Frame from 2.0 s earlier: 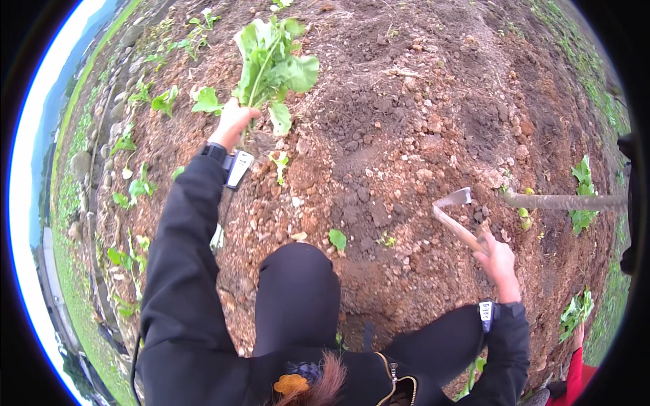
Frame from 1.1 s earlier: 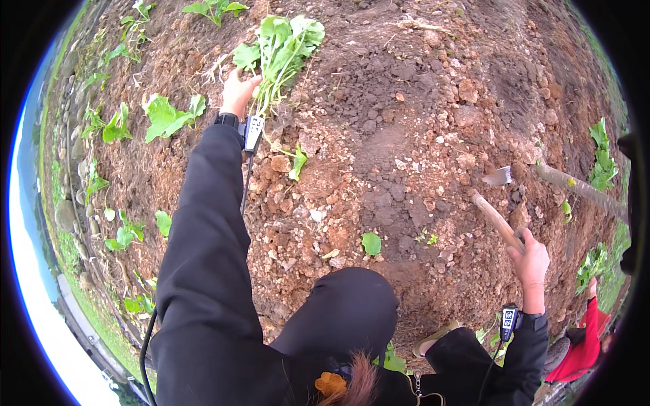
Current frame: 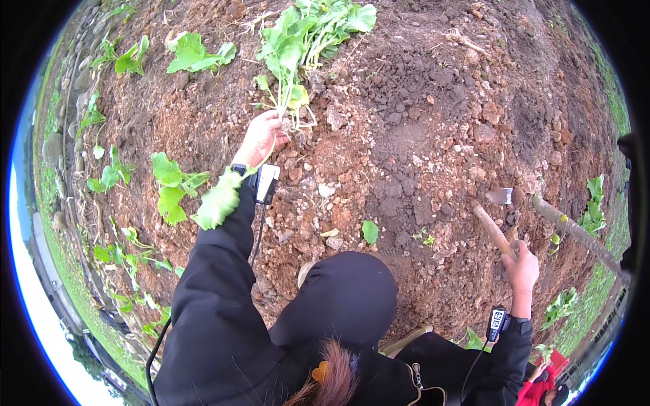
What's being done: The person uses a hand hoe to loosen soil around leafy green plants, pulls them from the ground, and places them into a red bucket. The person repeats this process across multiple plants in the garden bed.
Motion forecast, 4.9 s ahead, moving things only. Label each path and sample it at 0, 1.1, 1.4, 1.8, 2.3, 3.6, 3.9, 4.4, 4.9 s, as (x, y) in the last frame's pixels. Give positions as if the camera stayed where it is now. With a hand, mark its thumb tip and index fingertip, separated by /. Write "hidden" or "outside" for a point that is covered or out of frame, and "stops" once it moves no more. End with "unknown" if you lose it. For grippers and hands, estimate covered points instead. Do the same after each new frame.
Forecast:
hand hoe with wooden handle: (494, 230) (478, 333) (478, 333) (478, 333) (478, 333) (478, 333) (486, 288) (434, 284) (415, 285)
leafy seedling with ragged leaves: (279, 86) (341, 197) (311, 202) (360, 201) (377, 227) (350, 211) (276, 205) (254, 219) (247, 216)
leafy seedling with a yellow leaf: hidden (355, 188) (409, 172) (474, 141) stops
left hand: (282, 120)/(287, 113) (359, 267)/(367, 252) (342, 258)/(345, 246) (381, 253)/(385, 243) (373, 277)/(385, 258) (369, 236)/(375, 225) (319, 213)/(320, 201) (295, 213)/(297, 201) (288, 214)/(290, 203)
right hand: (506, 259)/(515, 247) (373, 258)/(366, 242) (449, 220)/(451, 202) (405, 262)/(405, 233) (401, 270)/(393, 263) (459, 254)/(468, 238) (466, 252)/(468, 252) (423, 269)/(432, 261) (423, 263)/(427, 251)

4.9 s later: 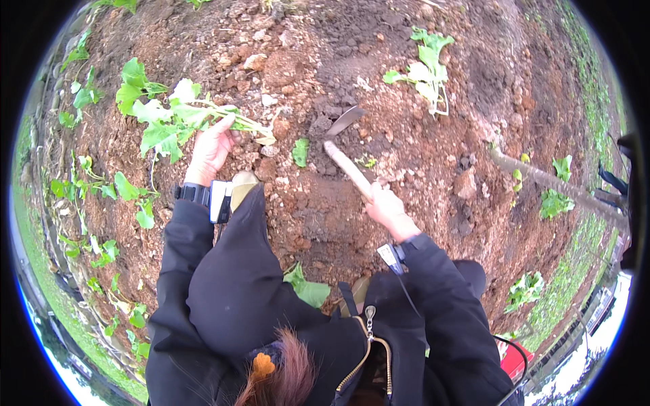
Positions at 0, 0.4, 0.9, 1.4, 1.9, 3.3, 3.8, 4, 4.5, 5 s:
hand hoe with wooden handle: (352, 172) (339, 149) (343, 122) (363, 130) (353, 144) (367, 156) (363, 164) (394, 126) (383, 141) (361, 138)
leafy seedling with ragged leaves: (188, 115) (181, 118) (191, 110) (252, 94) (291, 100) (307, 116) (308, 110) (308, 111) (292, 112) (283, 116)
left hand: (228, 117)/(232, 108) (225, 119)/(227, 110) (240, 113)/(242, 105) (282, 121)/(283, 114) (302, 119)/(301, 111) (313, 136)/(315, 130) (314, 132)/(316, 125) (314, 134)/(316, 126) (309, 133)/(311, 127) (303, 138)/(308, 133)
right hand: (372, 203)/(377, 191) (363, 183)/(371, 170) (370, 180)/(383, 173) (357, 182)/(368, 183) (357, 196)/(363, 193) (349, 215)/(359, 212) (345, 221)/(348, 223) (367, 194)/(370, 195) (353, 196)/(360, 196) (343, 202)/(353, 202)

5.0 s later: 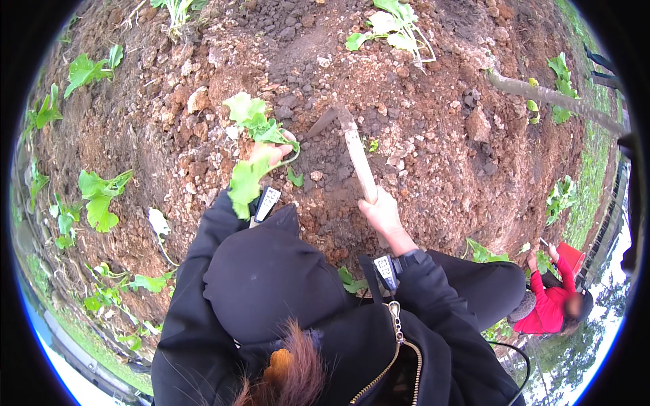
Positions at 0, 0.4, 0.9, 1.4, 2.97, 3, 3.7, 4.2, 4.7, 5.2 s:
hand hoe with wooden handle: (359, 157) (361, 166) (366, 182) (363, 176) (523, 167) (525, 164) (501, 176) (501, 191) (497, 142) (502, 143)
leafy seedling with ragged leaves: (258, 134) (266, 134) (282, 151) stops
leafy seedling with a yellow leaf: (392, 27) (392, 27) (392, 27) (392, 27) (392, 27) (464, 90) (475, 160) (424, 123) (388, 97) (383, 90)
fist-sized tan rock: (477, 124) (477, 124) (477, 124) (477, 124) (477, 124) (477, 124) (477, 124) (477, 124) (450, 55) (447, 56)
left hand: (290, 150)/(292, 143) (293, 146)/(292, 137) (287, 145)/(292, 133) (298, 159)/(299, 141) (481, 136)/(480, 130) (489, 154)/(487, 148) (475, 197)/(466, 204) (458, 169)/(456, 164) (443, 152)/(443, 145) (442, 145)/(439, 132)
right hand: (362, 203)/(372, 195) (363, 211)/(372, 204) (365, 227)/(373, 221) (362, 218)/(371, 210) (517, 208)/(519, 198) (516, 204)/(516, 191) (490, 213)/(486, 195) (486, 215)/(487, 212) (489, 171)/(493, 169) (489, 177)/(492, 171)

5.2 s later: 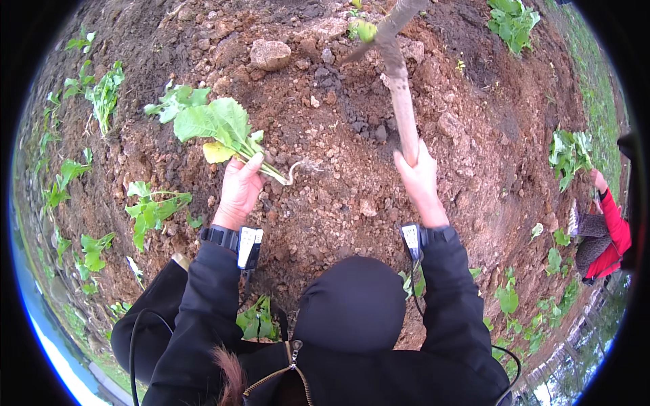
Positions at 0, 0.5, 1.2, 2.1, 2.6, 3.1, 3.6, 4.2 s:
hand hoe with wooden handle: (403, 107) (416, 105) (404, 124) (401, 158) (434, 161) (415, 160) (416, 153) (415, 161)
leafy seedling with a yellow leaf: (218, 127) (209, 127) (288, 54) (392, 81) (368, 72) (359, 85) (365, 91) (376, 94)
left hand: (259, 155)/(258, 141) (252, 156)/(250, 145) (324, 102)/(321, 88) (365, 106)/(366, 99) (363, 107)/(363, 95) (356, 97)/(362, 91) (355, 116)/(361, 100) (352, 116)/(358, 104)
right hand: (398, 159)/(409, 150) (408, 160)/(418, 158) (414, 170)/(418, 167) (396, 194)/(406, 189) (414, 200)/(421, 191) (402, 193)/(410, 190) (400, 185)/(406, 185) (408, 197)/(418, 194)

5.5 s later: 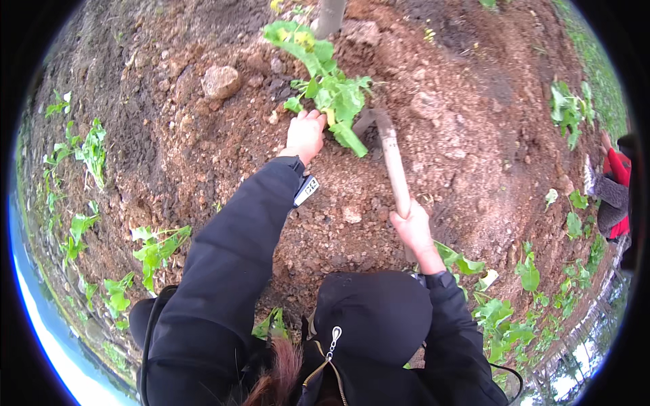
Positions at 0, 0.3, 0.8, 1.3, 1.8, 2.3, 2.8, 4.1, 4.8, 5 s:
hand hoe with wooden handle: (394, 165) (405, 171) (330, 133) (223, 106) (181, 103) (160, 119) (154, 125) (106, 193) stops
bunch of leafy seedlings: (93, 151) (93, 151) (93, 151) (93, 151) (93, 151) (92, 154) (80, 166) (85, 180) stops
leafy seedling with a yellow leaf: (327, 86) (317, 73) stops
leafy seedling with thin stalks: hidden hidden hidden hidden hidden hidden (81, 168) (108, 228) (117, 227) (109, 241)
left hand: (323, 135)/(322, 121) (308, 134)/(313, 123) (58, 285)/(52, 271) (239, 376)/(236, 373) (131, 291)/(132, 291) (110, 167)/(110, 168) (92, 187)/(95, 183) (111, 226)/(112, 219) (120, 221)/(120, 218) (110, 236)/(109, 232)
right hand: (394, 213)/(404, 209) (404, 217)/(413, 211) (375, 188)/(380, 162) (260, 130)/(267, 105) (215, 124)/(226, 99) (171, 143)/(178, 122) (158, 148)/(162, 132) (111, 212)/(115, 205) (113, 209)/(119, 202) (113, 207)/(119, 200)

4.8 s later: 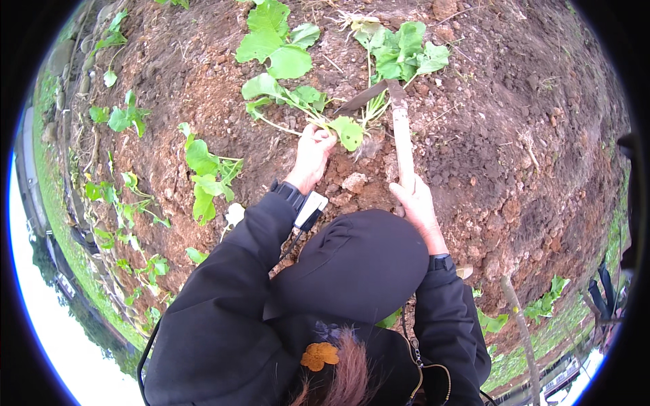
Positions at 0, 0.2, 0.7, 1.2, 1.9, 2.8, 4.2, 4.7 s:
hand hoe with wooden handle: (403, 144) (406, 145) (407, 145) (434, 143) (445, 168) (498, 212) (441, 208) (431, 221)
leafy seedling with thin stalks: (300, 110) (280, 117) (190, 116) (187, 105) stops
leafy seedling with broad leaves: hidden hidden hidden hidden (335, 48) (409, 48) (446, 125) (450, 164)
left hand: (332, 139)/(326, 123) (319, 153)/(307, 125) (207, 119)/(201, 105) (343, 121)/(337, 109) (343, 105)/(348, 103) (415, 115)/(416, 106) (443, 156)/(445, 145) (441, 154)/(443, 147)
right hand: (392, 185)/(398, 184) (395, 184)/(401, 183) (397, 182)/(403, 182) (410, 186)/(417, 185) (415, 201)/(422, 202) (466, 222)/(466, 228) (419, 229)/(424, 230) (417, 232)/(421, 235)

